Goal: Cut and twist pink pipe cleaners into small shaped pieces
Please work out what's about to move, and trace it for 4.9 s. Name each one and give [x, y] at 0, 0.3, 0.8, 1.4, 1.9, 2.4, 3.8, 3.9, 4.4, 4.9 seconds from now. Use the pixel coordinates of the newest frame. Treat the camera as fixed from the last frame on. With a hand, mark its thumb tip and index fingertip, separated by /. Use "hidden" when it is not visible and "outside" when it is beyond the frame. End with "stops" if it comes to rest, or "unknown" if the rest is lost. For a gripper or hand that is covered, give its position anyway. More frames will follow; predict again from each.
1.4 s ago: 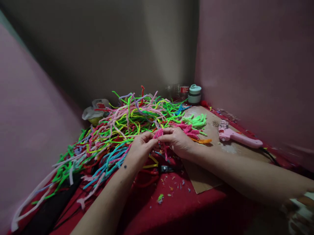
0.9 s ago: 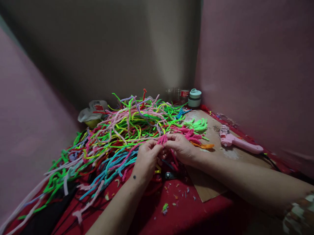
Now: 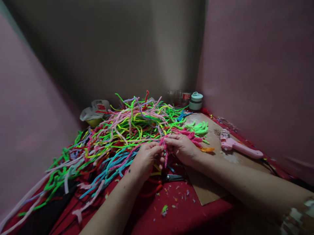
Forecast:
left hand: [166, 147]/[164, 151] [168, 147]/[165, 153] [164, 145]/[167, 142] [162, 146]/[164, 146] [159, 150]/[159, 152] [168, 150]/[169, 141] [163, 147]/[162, 151] [165, 147]/[163, 150] [165, 147]/[165, 149] [163, 154]/[166, 143]
right hand: [164, 140]/[167, 145] [163, 141]/[163, 143] [168, 136]/[166, 134] [166, 139]/[166, 141] [164, 141]/[165, 146] [165, 141]/[166, 144] [162, 143]/[162, 146] [163, 143]/[163, 146] [164, 141]/[162, 142] [165, 137]/[166, 139]

